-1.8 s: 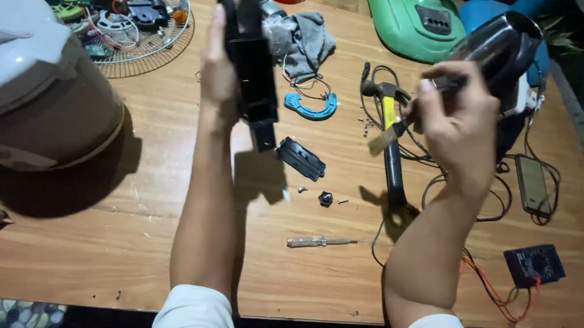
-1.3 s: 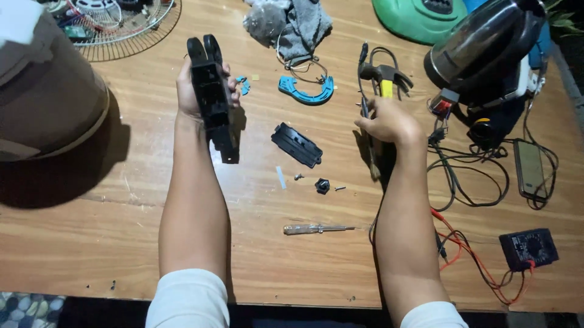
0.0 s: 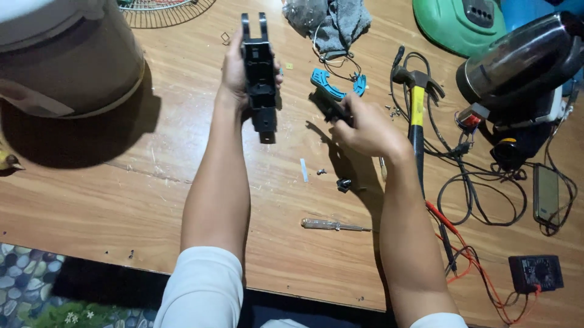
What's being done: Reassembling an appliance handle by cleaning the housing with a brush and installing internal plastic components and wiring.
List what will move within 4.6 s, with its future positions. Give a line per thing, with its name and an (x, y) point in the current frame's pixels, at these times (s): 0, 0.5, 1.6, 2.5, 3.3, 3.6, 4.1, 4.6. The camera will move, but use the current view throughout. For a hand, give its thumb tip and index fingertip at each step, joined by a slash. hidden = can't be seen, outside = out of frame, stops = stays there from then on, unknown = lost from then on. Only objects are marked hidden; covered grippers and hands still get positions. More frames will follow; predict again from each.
black plastic handle housing: (259, 77) (296, 65) (311, 39) (325, 40) (329, 55) (316, 69) (318, 79) (315, 83)
black plastic cover plate: (332, 106) (332, 79) (337, 69) (339, 67) (338, 69) (322, 67) (324, 81) (321, 84)
left hand: (240, 25)/(272, 53) (263, 21)/(298, 37) (279, 30)/(272, 5) (312, 49)/(296, 15) (303, 36)/(300, 12) (287, 24)/(324, 32) (333, 47)/(328, 55) (332, 56)/(333, 70)
right hand: (336, 124)/(343, 115) (328, 99)/(344, 74) (316, 86)/(352, 58) (320, 85)/(359, 62) (324, 83)/(355, 62) (341, 82)/(340, 53) (334, 90)/(338, 61) (330, 90)/(337, 76)

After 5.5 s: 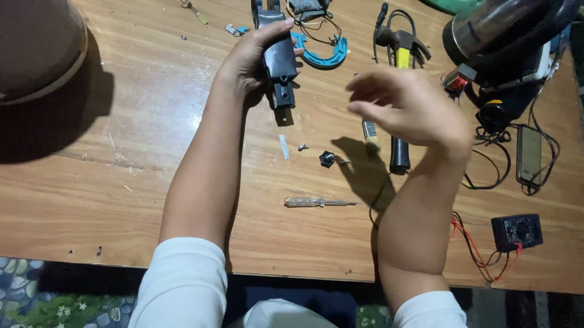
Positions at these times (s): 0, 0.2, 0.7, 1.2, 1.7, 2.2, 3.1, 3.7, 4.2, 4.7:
black plastic cover plate: (279, 51) (280, 49) (276, 43) (273, 27) (278, 28) (278, 27) (278, 27) (278, 28) (279, 33) (283, 39)
small metal nut: (300, 149) (300, 149) (294, 144) (285, 66) (284, 62) (289, 59) (293, 58) (293, 60) hidden hidden
left hand: (294, 22)/(292, 31) (290, 19)/(292, 33) (281, 11)/(286, 28) outside/(275, 18) outside/(276, 19) outside/(278, 18) outside/(279, 17) outside/(280, 22) (276, 3)/(280, 22) (279, 8)/(278, 22)
right hand: (350, 109)/(347, 92) (310, 143)/(311, 130) (297, 137)/(298, 138) (288, 67)/(292, 62) (288, 63)/(291, 56) (288, 61)/(298, 60) (294, 61)/(300, 59) (297, 63)/(299, 60) (298, 68)/(303, 58) (341, 130)/(342, 110)

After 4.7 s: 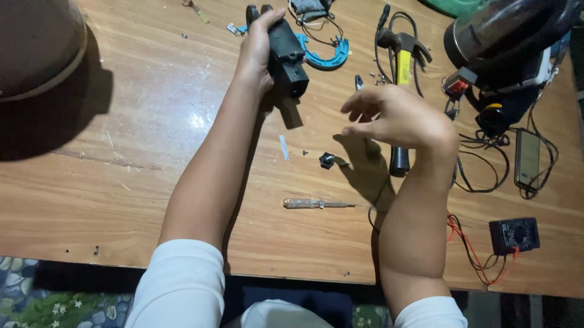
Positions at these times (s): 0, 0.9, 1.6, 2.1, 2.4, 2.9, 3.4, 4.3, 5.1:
black plastic handle housing: (282, 53) (288, 54) stops
black plastic cover plate: (286, 42) (294, 52) (294, 51) (298, 55) (303, 61) (303, 60) (298, 54) stops
black star knob: (327, 160) (312, 80) (308, 77) (312, 87) (316, 95) (312, 96) (311, 84) stops
left hand: (282, 12)/(280, 25) (292, 17)/(297, 28) (286, 17)/(297, 21) (293, 22)/(295, 28) (296, 27)/(290, 34) (296, 28)/(292, 37) (290, 24)/(280, 39) (290, 23)/(280, 36) (289, 22)/(288, 44)
right hand: (343, 135)/(344, 114) (307, 85)/(307, 75) (310, 86)/(317, 86) (311, 92)/(308, 77) (315, 102)/(311, 89) (316, 100)/(307, 90) (303, 88)/(317, 78) (307, 93)/(321, 82) (300, 89)/(307, 75)

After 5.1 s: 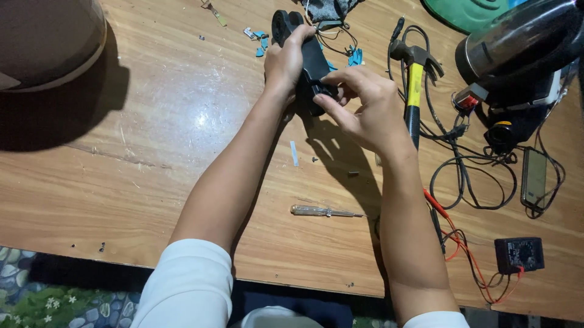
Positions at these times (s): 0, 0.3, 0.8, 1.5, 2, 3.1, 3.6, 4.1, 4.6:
left hand: (311, 29)/(306, 50) (311, 30)/(309, 50) (312, 29)/(298, 45) (310, 29)/(310, 46) (314, 30)/(291, 45) (315, 29)/(312, 50) stops
right hand: (318, 96)/(326, 82) (325, 96)/(330, 83) (321, 96)/(342, 97) (331, 100)/(335, 83) (326, 97)/(338, 92) (323, 104)/(332, 75) (330, 99)/(338, 87) (328, 93)/(345, 97) (332, 101)/(336, 86)

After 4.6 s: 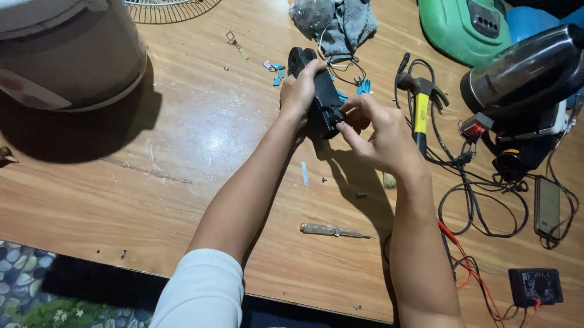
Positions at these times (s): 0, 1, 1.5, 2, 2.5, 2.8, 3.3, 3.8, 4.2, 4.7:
right hand: (340, 126)/(343, 113) (337, 128)/(345, 119) (344, 126)/(337, 104) (349, 118)/(343, 96) (365, 101)/(366, 86) (374, 95)/(367, 87) (360, 106)/(360, 80) (383, 93)/(379, 74) (369, 103)/(369, 74) (384, 93)/(381, 70)

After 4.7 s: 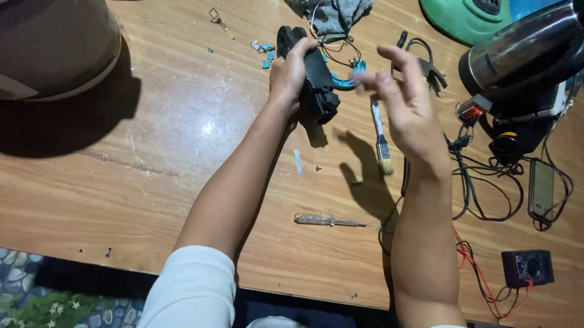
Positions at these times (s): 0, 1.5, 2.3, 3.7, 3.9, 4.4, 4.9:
black plastic cover plate: (318, 70) (325, 80) (325, 77) (317, 74) stops
black star knob: (331, 101) (334, 113) (331, 118) (321, 117) stops
small metal screw: (318, 168) (318, 168) (318, 168) (323, 102) stops
left hand: (314, 42)/(314, 64) (321, 44)/(310, 53) (323, 45)/(313, 51) (318, 44)/(315, 43) stops
right hand: (380, 75)/(377, 50) (332, 119)/(342, 115) (332, 146)/(346, 133) (324, 103)/(323, 105) (325, 100)/(330, 100) (323, 102)/(326, 106) (324, 102)/(330, 106)

